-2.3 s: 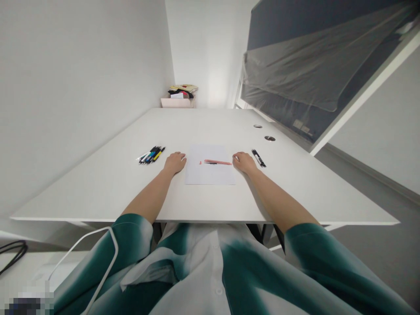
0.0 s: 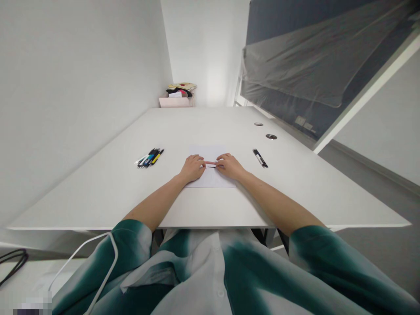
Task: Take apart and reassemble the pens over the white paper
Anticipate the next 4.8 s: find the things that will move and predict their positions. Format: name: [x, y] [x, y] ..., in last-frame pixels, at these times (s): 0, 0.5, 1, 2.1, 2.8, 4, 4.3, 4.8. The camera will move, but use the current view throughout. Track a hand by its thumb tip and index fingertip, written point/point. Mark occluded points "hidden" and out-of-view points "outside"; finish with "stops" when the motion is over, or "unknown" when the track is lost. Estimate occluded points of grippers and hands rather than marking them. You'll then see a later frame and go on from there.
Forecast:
thin black pen refill: [211, 167] [211, 167] [211, 167] hidden hidden [208, 166] [208, 165] [197, 157]
left hand: [204, 168]/[205, 168] [203, 167]/[205, 168] [203, 167]/[205, 167] [205, 167]/[207, 162] [203, 164]/[204, 164] [207, 166]/[210, 164] [206, 166]/[208, 166] [195, 159]/[194, 160]

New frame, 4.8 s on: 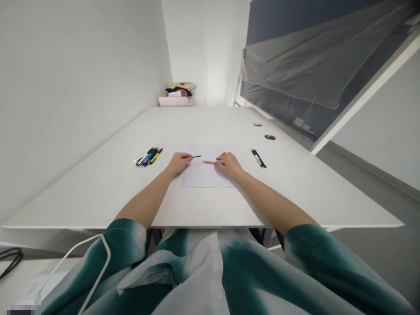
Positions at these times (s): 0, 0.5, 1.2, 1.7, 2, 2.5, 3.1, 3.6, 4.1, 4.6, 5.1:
left hand: [193, 158]/[193, 159] [193, 160]/[193, 160] [192, 161]/[193, 161] [198, 163]/[200, 164] [201, 163]/[203, 162] [201, 164]/[200, 162] [201, 163]/[199, 161] [202, 163]/[200, 162] stops

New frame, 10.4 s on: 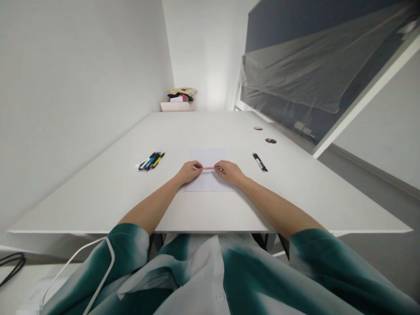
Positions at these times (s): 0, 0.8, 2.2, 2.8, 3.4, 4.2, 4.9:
pink pen barrel: [211, 168] [211, 167] [212, 168] [215, 163] [218, 160] [218, 160] [223, 164]
right hand: [216, 169]/[214, 169] [217, 170]/[214, 168] [215, 170]/[214, 168] [224, 155]/[223, 159] [232, 149]/[218, 157] [231, 148]/[217, 157] [213, 165]/[211, 165]

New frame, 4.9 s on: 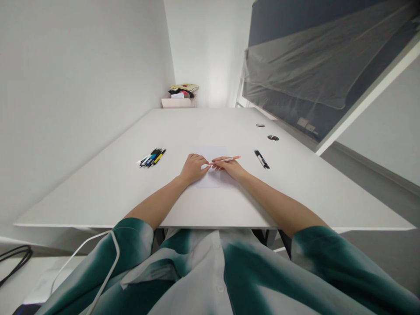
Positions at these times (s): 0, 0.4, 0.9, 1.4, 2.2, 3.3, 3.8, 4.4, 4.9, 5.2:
pink pen barrel: [225, 161] [234, 158] [231, 160] [228, 162] [232, 159] [217, 162] [212, 167] [256, 156] stops
left hand: [209, 166]/[208, 166] [204, 168]/[204, 163] [204, 168]/[203, 165] [203, 169]/[202, 164] [211, 168]/[212, 163] [203, 164]/[203, 164] stops
right hand: [214, 162]/[212, 162] [220, 161]/[223, 161] [221, 166]/[224, 169] [218, 169]/[222, 172] [217, 160]/[221, 164] [225, 159]/[219, 162] [217, 173]/[210, 167] [257, 160]/[254, 158] [256, 161]/[255, 161] [255, 156]/[255, 159]

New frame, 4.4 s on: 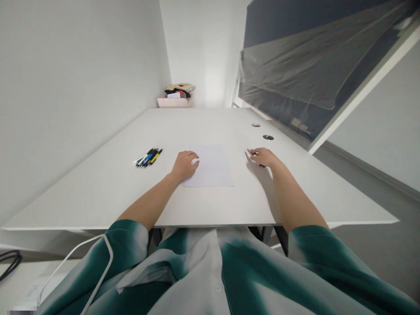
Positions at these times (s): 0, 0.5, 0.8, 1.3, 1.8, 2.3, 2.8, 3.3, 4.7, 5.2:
left hand: [198, 162]/[199, 160] [198, 162]/[199, 161] [198, 162]/[199, 162] [198, 162]/[199, 162] [198, 162]/[199, 162] [198, 163]/[198, 162] [195, 162]/[195, 162] [194, 164]/[192, 160] [186, 159]/[186, 156] [169, 158]/[164, 153]
right hand: [252, 159]/[250, 158] [252, 160]/[251, 160] [250, 155]/[251, 159] [249, 151]/[254, 160] [249, 151]/[256, 157] [250, 152]/[255, 158] [249, 151]/[251, 149] [223, 163]/[223, 160] stops

